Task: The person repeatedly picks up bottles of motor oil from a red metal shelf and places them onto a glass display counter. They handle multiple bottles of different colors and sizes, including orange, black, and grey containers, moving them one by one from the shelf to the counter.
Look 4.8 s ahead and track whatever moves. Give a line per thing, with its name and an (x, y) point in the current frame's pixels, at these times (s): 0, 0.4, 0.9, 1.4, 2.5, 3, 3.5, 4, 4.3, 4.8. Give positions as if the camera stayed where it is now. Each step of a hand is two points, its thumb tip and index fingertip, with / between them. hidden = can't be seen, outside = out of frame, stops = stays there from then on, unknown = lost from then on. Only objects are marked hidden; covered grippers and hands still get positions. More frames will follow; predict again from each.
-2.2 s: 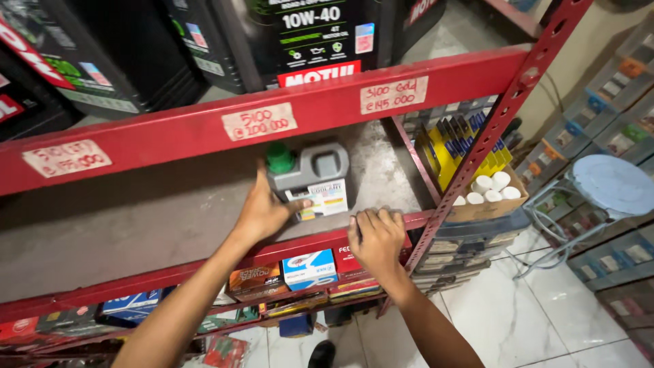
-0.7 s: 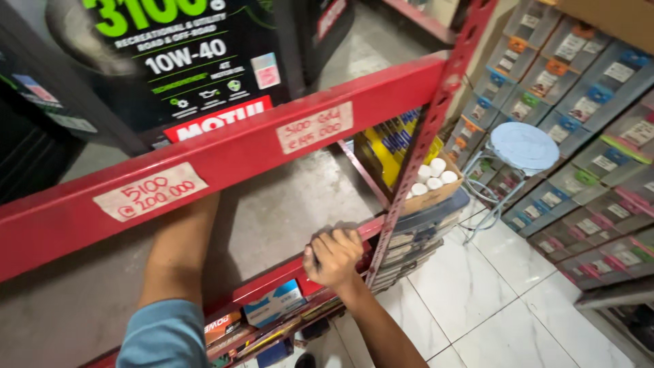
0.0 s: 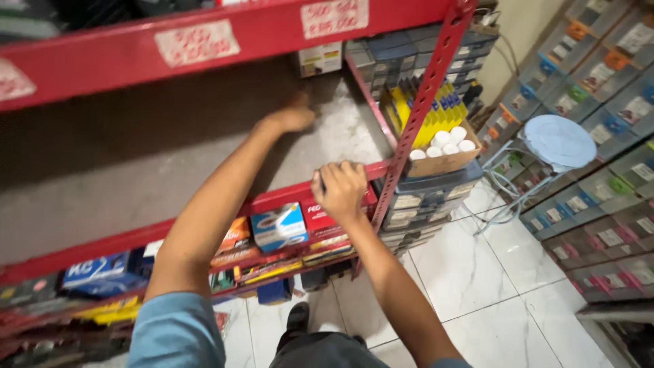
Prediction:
left hand: (324, 111)/(315, 95) (337, 264)/(350, 237) (387, 339)/(400, 335) outside outside outside outside outside outside outside
right hand: (315, 172)/(324, 177) (329, 192)/(333, 174) (489, 322)/(503, 317) outside outside outside outside outside outside outside

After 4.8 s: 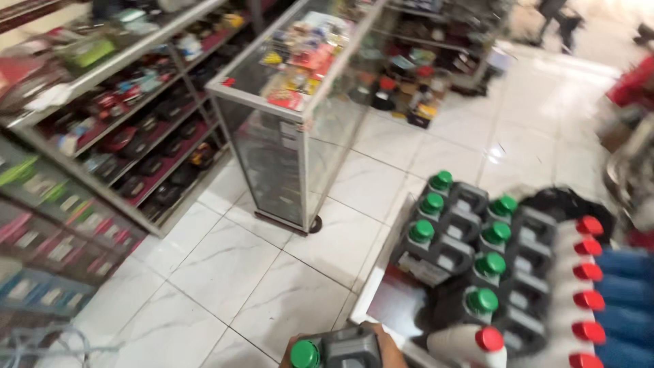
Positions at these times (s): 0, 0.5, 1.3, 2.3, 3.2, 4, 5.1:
grey coolant jug with green cap: (337, 352) outside outside hidden hidden hidden hidden
left hand: (332, 366)/(320, 324) outside outside unknown
right hand: (348, 367)/(357, 307) outside outside unknown

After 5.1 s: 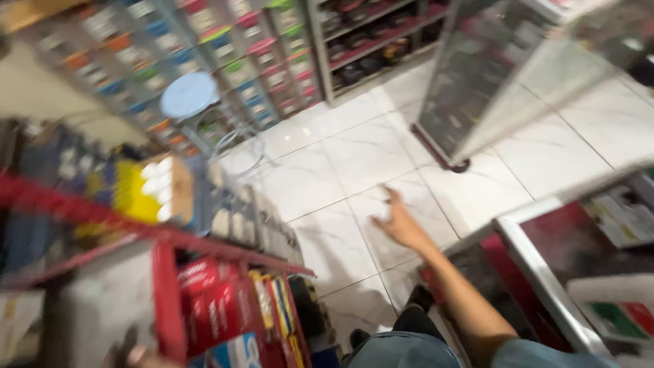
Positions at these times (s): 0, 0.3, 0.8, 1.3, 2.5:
grey coolant jug with green cap: (623, 210) (623, 210) (623, 210) (633, 215) (524, 223)
left hand: (170, 306)/(150, 309) (337, 222)/(327, 212) (573, 205)/(573, 175) (627, 216)/(649, 178) (531, 223)/(542, 195)
right hand: (370, 219)/(382, 184) (514, 219)/(535, 208) (502, 233)/(534, 218) (524, 227)/(560, 227) (512, 240)/(571, 236)

